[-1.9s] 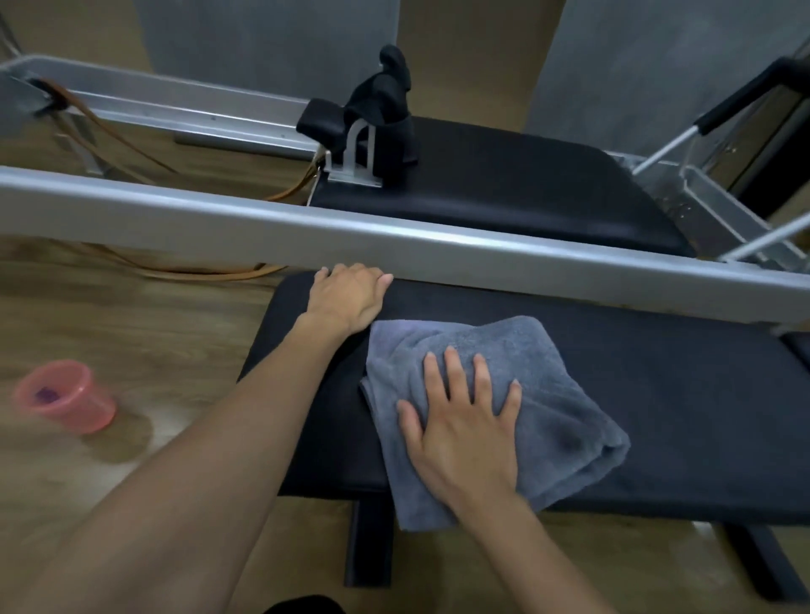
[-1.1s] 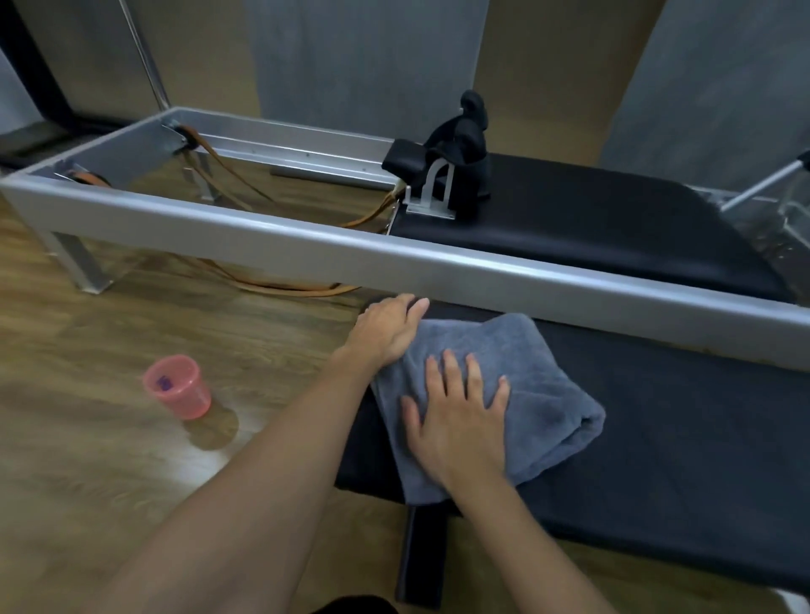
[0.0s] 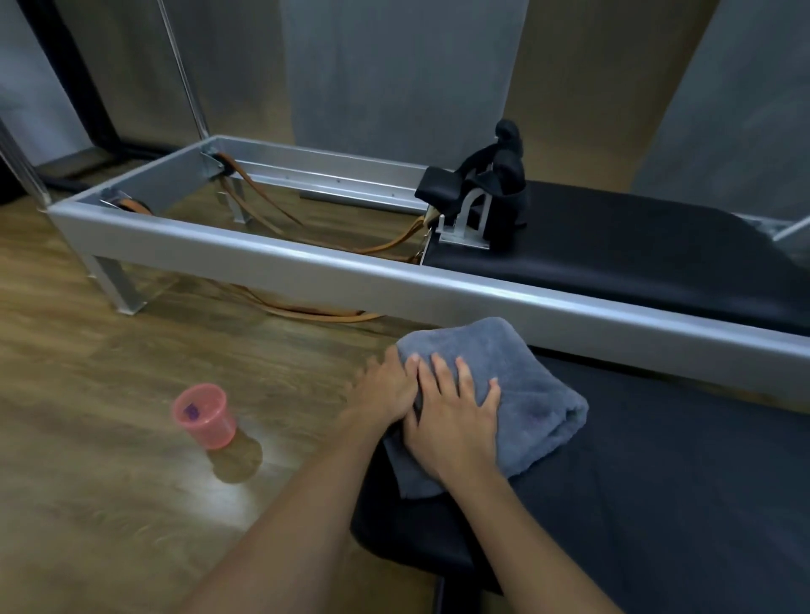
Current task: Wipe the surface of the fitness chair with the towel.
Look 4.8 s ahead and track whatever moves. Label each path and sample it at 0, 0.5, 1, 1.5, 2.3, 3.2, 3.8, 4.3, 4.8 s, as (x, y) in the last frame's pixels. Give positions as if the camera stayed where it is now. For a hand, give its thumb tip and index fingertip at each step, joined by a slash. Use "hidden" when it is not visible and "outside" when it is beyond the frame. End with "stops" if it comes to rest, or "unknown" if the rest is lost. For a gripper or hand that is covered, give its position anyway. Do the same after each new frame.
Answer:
gray folded towel: (481, 403) (485, 432) (493, 426) (491, 413) outside outside (546, 495) (448, 412) (602, 433)
left hand: (411, 355)/(395, 355) (452, 394)/(404, 364) (470, 386)/(468, 357) (468, 378)/(459, 346) outside outside (522, 471)/(493, 419) (426, 385)/(396, 362) (584, 399)/(556, 372)
right hand: (412, 398)/(417, 351) (506, 392)/(512, 364) (474, 391)/(476, 356) (476, 381)/(473, 350) outside outside (519, 470)/(519, 420) (432, 381)/(428, 351) (612, 407)/(598, 371)

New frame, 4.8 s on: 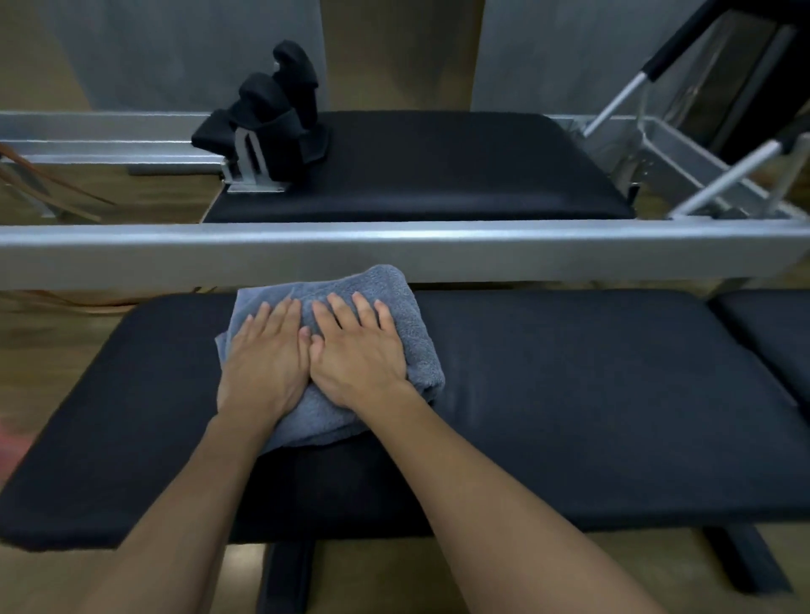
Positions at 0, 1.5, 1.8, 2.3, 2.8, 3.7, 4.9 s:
gray folded towel: (329, 354) (724, 359) (737, 374) outside outside outside outside
left hand: (300, 326)/(290, 305) (706, 352)/(649, 364) (733, 353)/(680, 347) outside outside outside outside/(803, 278)
right hand: (312, 327)/(317, 294) (737, 354)/(747, 339) (762, 350)/(760, 354) outside outside outside outside

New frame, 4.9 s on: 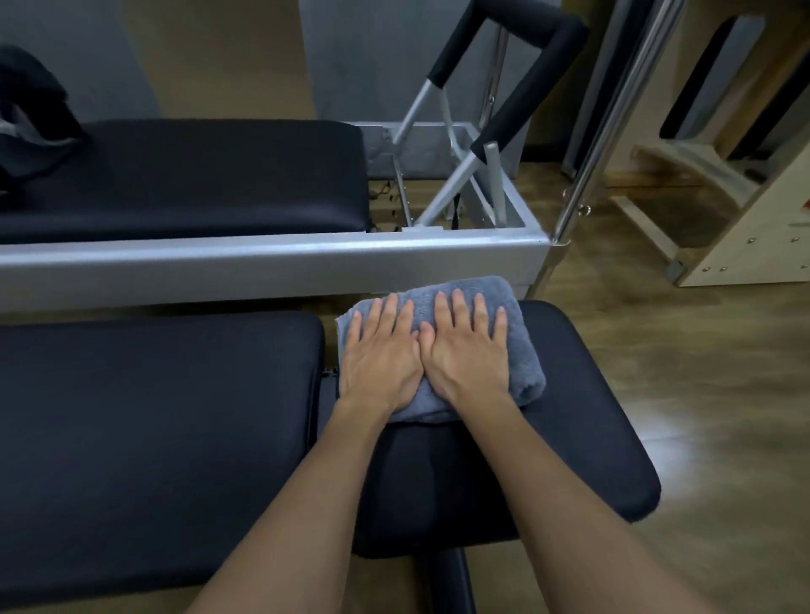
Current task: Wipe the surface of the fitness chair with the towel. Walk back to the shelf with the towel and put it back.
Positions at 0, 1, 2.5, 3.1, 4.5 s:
gray folded towel: (439, 351) (499, 435) (419, 295) hidden hidden
left hand: (415, 329)/(406, 296) (447, 407)/(383, 403) (354, 194)/(354, 202) unknown
right hand: (426, 323)/(443, 290) (554, 381)/(595, 389) (566, 160)/(545, 201) unknown

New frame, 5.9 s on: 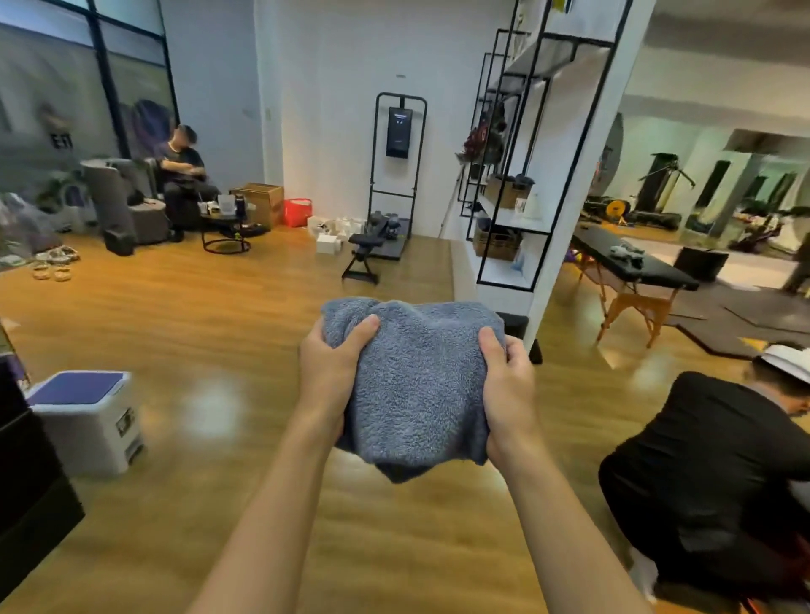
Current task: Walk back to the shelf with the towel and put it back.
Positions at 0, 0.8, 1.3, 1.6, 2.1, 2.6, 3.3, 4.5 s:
gray folded towel: (415, 384) (370, 204) (377, 185) (390, 181) (423, 188) (448, 206) (491, 260) (508, 272)
left hand: (379, 318)/(367, 311) (358, 181)/(354, 180) (371, 169)/(369, 168) (386, 167)/(385, 167) (424, 176)/(424, 177) (453, 199)/(454, 200) (494, 254)/(500, 253) (510, 266)/(515, 267)
right hand: (481, 326)/(475, 339) (390, 188)/(389, 193) (393, 174)/(393, 179) (404, 173)/(405, 176) (436, 182)/(436, 186) (458, 202)/(458, 205) (498, 256)/(499, 260) (510, 269)/(516, 274)

